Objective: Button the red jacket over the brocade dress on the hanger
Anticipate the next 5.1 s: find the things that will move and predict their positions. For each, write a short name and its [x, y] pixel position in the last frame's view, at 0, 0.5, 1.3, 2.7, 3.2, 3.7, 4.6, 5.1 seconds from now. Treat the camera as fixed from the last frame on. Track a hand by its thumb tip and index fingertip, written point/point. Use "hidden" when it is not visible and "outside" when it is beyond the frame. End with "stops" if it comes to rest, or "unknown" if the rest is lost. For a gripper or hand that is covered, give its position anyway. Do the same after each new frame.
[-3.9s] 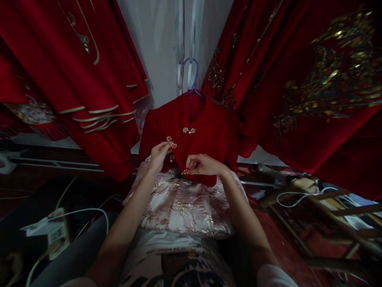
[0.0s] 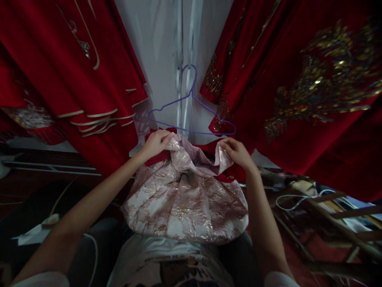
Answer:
red jacket: [206, 147] [206, 147] [206, 147] [206, 147] [154, 150] [153, 151] [154, 140] [176, 126]
left hand: [172, 136]/[174, 139] [189, 146]/[190, 146] [194, 145]/[195, 146] [162, 112]/[166, 114] [148, 125]/[148, 127] [148, 140]/[147, 139] [156, 105]/[157, 108] [182, 143]/[181, 144]
right hand: [221, 143]/[219, 144] [248, 135]/[246, 135] [225, 112]/[223, 114] [228, 114]/[228, 117] [228, 115]/[227, 119] [227, 116]/[227, 118] [228, 118]/[229, 119] [226, 113]/[227, 122]

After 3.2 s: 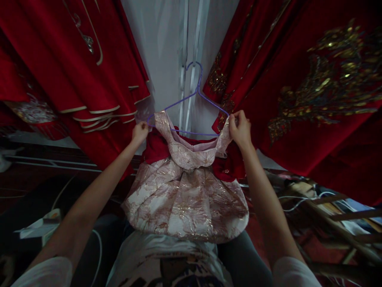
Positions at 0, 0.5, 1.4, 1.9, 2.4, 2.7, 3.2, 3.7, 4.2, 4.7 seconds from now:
red jacket: [156, 148] [155, 149] [157, 138] [179, 125] [189, 123] [194, 121] [195, 121] [194, 122] [197, 121] [198, 122]
left hand: [150, 123]/[150, 125] [151, 139]/[149, 137] [160, 103]/[160, 106] [186, 143]/[185, 143] [181, 127]/[179, 124] [177, 124]/[176, 121] [176, 124]/[176, 122] [176, 126]/[175, 124] [179, 128]/[177, 125] [179, 129]/[178, 126]
right hand: [231, 115]/[231, 119] [231, 116]/[230, 118] [232, 118]/[232, 120] [229, 113]/[231, 122] [209, 106]/[208, 122] [211, 116]/[213, 110] [244, 111]/[244, 104] [245, 126]/[243, 122] [224, 130]/[236, 115] [229, 119]/[235, 113]

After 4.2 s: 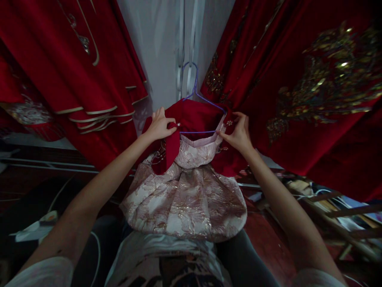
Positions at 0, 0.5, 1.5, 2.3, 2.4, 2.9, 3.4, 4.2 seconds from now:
red jacket: [194, 121] [195, 122] [192, 131] [192, 138] stops
left hand: [177, 128]/[175, 125] [177, 129]/[176, 126] [180, 131]/[179, 131] [188, 141]/[186, 137] [187, 141]/[186, 137] [191, 139]/[190, 137] [191, 139]/[192, 138] [188, 141]/[188, 144]
right hand: [221, 130]/[233, 115] [226, 119]/[232, 113] [195, 125]/[195, 124] [194, 135]/[197, 130] [194, 137]/[196, 132] [195, 134]/[195, 131] [194, 136]/[194, 130] [197, 153]/[201, 143]

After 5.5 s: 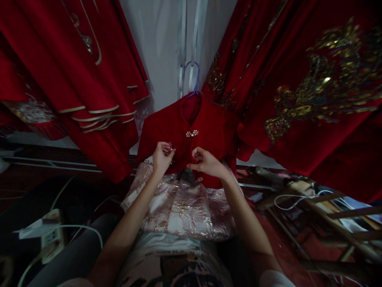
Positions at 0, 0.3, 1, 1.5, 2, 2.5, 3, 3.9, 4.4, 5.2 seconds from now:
left hand: [174, 149]/[168, 146] [172, 147]/[171, 147] [175, 148]/[173, 144] [173, 148]/[174, 144] [170, 156]/[169, 150] [171, 169]/[174, 164] [175, 167]/[176, 164] [176, 167]/[175, 163] [174, 166]/[171, 161] [177, 166]/[173, 165]
right hand: [189, 166]/[193, 157] [188, 161]/[193, 155] [176, 146]/[178, 144] [177, 146]/[177, 144] [182, 151]/[181, 149] [190, 170]/[188, 169] [185, 173]/[188, 169] [180, 164]/[181, 162] [183, 165]/[184, 161] [181, 167]/[181, 164]

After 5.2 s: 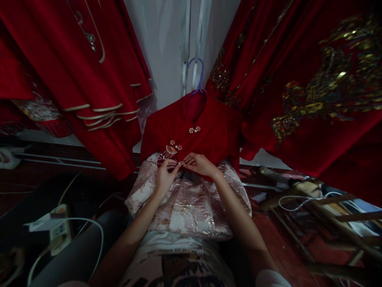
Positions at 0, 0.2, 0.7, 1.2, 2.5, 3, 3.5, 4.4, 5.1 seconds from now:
red jacket: [192, 137] [192, 137] [194, 138] [194, 137] [197, 139] [199, 129] [196, 115] [158, 142] [158, 142]
pink brocade dress: [188, 203] [188, 203] [188, 203] [188, 203] [188, 203] [188, 203] [188, 203] [192, 183] [191, 187]
left hand: [180, 165]/[176, 163] [180, 165]/[177, 165] [176, 148]/[177, 147] [178, 147]/[177, 147] [199, 132]/[197, 127] unknown
right hand: [184, 166]/[184, 163] [182, 165]/[184, 162] [197, 174]/[196, 170] [196, 174]/[196, 170] [210, 132]/[210, 130] [193, 121]/[210, 118] [228, 108]/[234, 115] [248, 114]/[245, 115] [217, 138]/[215, 138]

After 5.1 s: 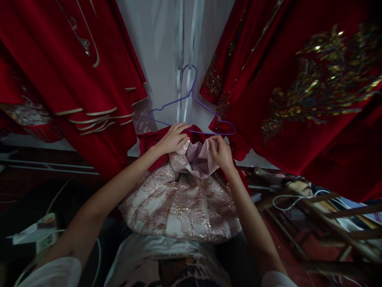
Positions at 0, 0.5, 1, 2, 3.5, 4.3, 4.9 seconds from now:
red jacket: [194, 135] [194, 135] [194, 135] [194, 135] [194, 135] [154, 152] [155, 142]
left hand: [187, 140]/[186, 142] [184, 146]/[185, 147] [186, 146]/[187, 146] [189, 144]/[190, 144] [141, 117]/[146, 122] [154, 140]/[152, 134] [149, 103]/[150, 106]
right hand: [211, 141]/[208, 141] [252, 137]/[250, 137] [242, 125]/[239, 125] [235, 118]/[233, 120] [224, 114]/[224, 115] stops

